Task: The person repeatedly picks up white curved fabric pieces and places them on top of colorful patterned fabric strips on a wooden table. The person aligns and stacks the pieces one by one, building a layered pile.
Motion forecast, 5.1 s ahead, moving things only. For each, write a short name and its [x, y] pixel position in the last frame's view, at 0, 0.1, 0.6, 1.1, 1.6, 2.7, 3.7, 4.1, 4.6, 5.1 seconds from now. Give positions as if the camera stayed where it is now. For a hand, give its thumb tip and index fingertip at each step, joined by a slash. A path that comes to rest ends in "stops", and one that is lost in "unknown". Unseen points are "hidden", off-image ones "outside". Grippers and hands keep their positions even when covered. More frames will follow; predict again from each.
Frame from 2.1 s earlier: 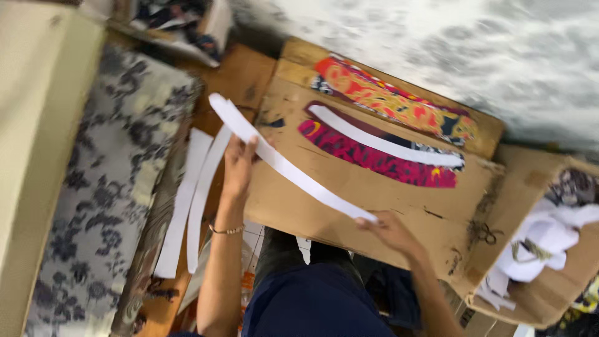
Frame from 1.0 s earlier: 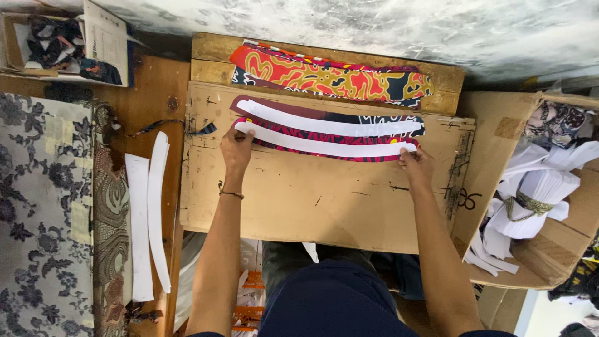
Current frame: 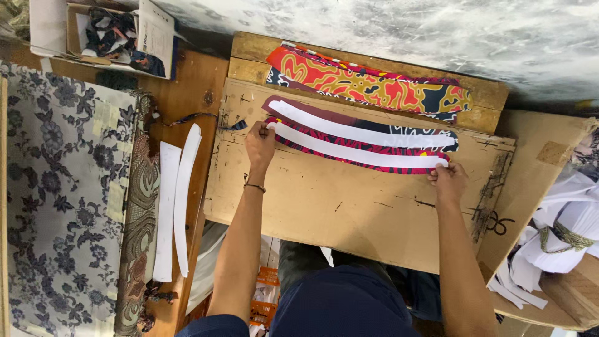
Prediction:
left hand: [273, 128]/[269, 128] [272, 127]/[268, 128] [272, 126]/[268, 128] [269, 126]/[265, 128] [269, 127]/[262, 126] [300, 151]/[287, 135] [297, 151]/[284, 137] stops
right hand: [438, 165]/[440, 166] [439, 164]/[441, 164] [442, 163]/[443, 165] [439, 162]/[441, 163] [441, 164]/[445, 165] [419, 171]/[429, 159] [308, 97]/[308, 91] [287, 72]/[286, 61] stops

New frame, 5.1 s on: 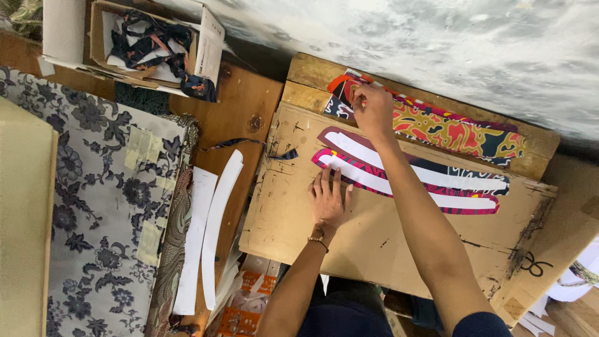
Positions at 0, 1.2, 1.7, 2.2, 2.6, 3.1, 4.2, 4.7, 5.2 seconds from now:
red and yellow patterned fabric strip: [429, 125] [493, 138] outside [505, 205] [402, 226] [400, 206] [409, 217] stops
stack of white curved strips: [212, 227] [212, 227] [212, 227] [212, 227] [212, 227] [212, 227] [227, 253] [224, 251] [242, 195]
left hand: [350, 188]/[337, 169] [416, 111]/[412, 89] outside [442, 196]/[435, 186] [315, 201]/[316, 210] [322, 177]/[317, 174] [243, 206]/[231, 201] [240, 211]/[232, 208] [245, 210]/[236, 205]
right hand: [358, 100]/[357, 97] [506, 148]/[511, 142] outside/[574, 169] outside/[588, 206] [483, 241]/[480, 235] [486, 221]/[485, 222] [450, 258]/[465, 254] [428, 254]/[440, 248] [416, 247]/[421, 243]

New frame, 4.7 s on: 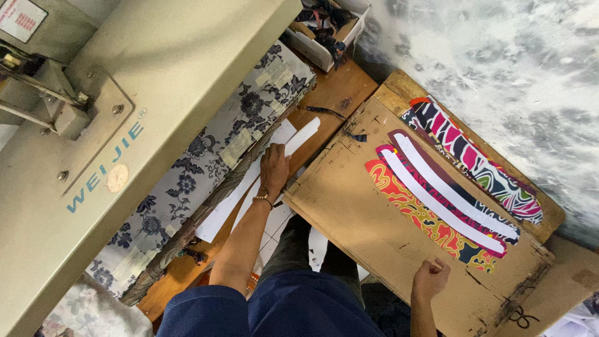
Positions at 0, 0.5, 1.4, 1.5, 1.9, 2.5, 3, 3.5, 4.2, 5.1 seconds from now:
white curved strip: hidden hidden hidden hidden hidden hidden [263, 176] [260, 180] [228, 214] [207, 213]
stack of white curved strips: [256, 187] [293, 147] [289, 148] [290, 149] [291, 151] [255, 187] [254, 188] [250, 196] [256, 176] [264, 169]
left hand: [289, 157]/[284, 151] [293, 159]/[286, 153] [289, 159]/[282, 146] [290, 159]/[283, 148] [289, 161]/[284, 148] [282, 160]/[284, 144] [288, 156]/[291, 144] [292, 161]/[291, 153] [260, 236]/[247, 234] [224, 229]/[226, 225]
right hand: [427, 259]/[438, 258] [419, 249]/[424, 248] [284, 190]/[289, 177] [280, 189]/[286, 176] [267, 198]/[256, 199] [227, 213]/[222, 215] [226, 210]/[220, 213] [229, 211]/[225, 216] [230, 225]/[229, 234] [246, 212]/[244, 206]

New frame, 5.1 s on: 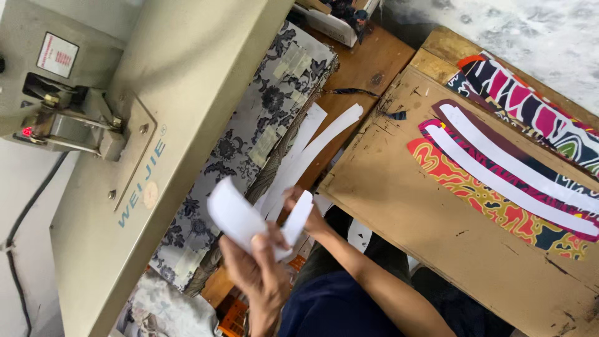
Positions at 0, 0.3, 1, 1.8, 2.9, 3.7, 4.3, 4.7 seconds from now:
red and yellow patterned fabric strip: [487, 205] [487, 205] [487, 205] [487, 205] [487, 205] [500, 213] [497, 209] [506, 209]
white curved strip: [240, 217] [353, 178] [479, 233] [493, 199] [495, 203] [503, 207] [501, 204] [508, 204]
stack of white curved strips: [300, 163] [340, 164] stops
left hand: [257, 232]/[259, 228] [357, 172]/[354, 166] [436, 185]/[429, 171] [430, 147]/[423, 152] [427, 147]/[422, 146] [438, 153]/[431, 141] [434, 149]/[429, 145] [440, 149]/[434, 146]
right hand: [286, 208]/[284, 202] [396, 212]/[354, 195] [539, 271]/[535, 280] [574, 239]/[571, 242] [579, 243]/[576, 247] [583, 250]/[594, 251] [576, 246]/[583, 249] [585, 246]/[590, 251]

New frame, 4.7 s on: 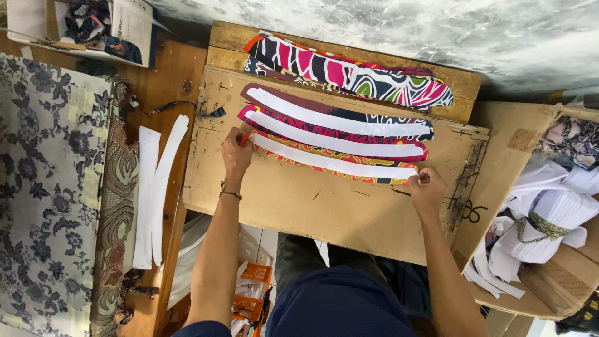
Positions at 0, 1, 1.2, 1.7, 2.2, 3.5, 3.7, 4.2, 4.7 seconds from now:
left hand: [252, 138]/[244, 138] [251, 135]/[243, 136] [251, 135]/[243, 136] [247, 133]/[238, 133] [260, 143]/[245, 140] [290, 167]/[276, 147] [290, 167]/[276, 148] [289, 167]/[274, 147] [280, 162]/[261, 147]
right hand: [413, 176]/[418, 179] [415, 183]/[421, 186] [412, 175]/[417, 178] [411, 172]/[415, 167] [405, 175]/[417, 163] [378, 190]/[386, 174] stops

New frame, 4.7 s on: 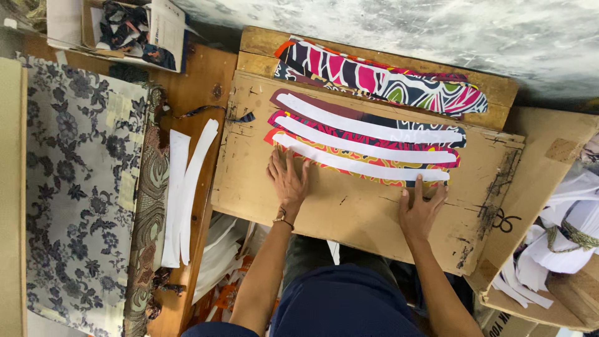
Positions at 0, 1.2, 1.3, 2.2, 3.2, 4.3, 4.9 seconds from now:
white curved strip: [358, 168] [358, 169] [358, 170] [358, 168] [337, 158] stops
pink, black and white patterned fabric strip: [382, 82] [382, 82] [382, 82] [382, 82] [373, 72] [392, 79] [388, 191]
left hand: [306, 164]/[287, 149] [274, 138]/[270, 139] [276, 138]/[271, 140] [275, 137]/[268, 137] [273, 142]/[260, 137] [392, 86]/[387, 96] [291, 171]/[289, 175]
right hand: [404, 193]/[418, 177] [404, 195]/[422, 179] [404, 196]/[424, 180] [405, 194]/[424, 178] [299, 63]/[300, 58] [393, 105]/[393, 95] [472, 196]/[479, 187]

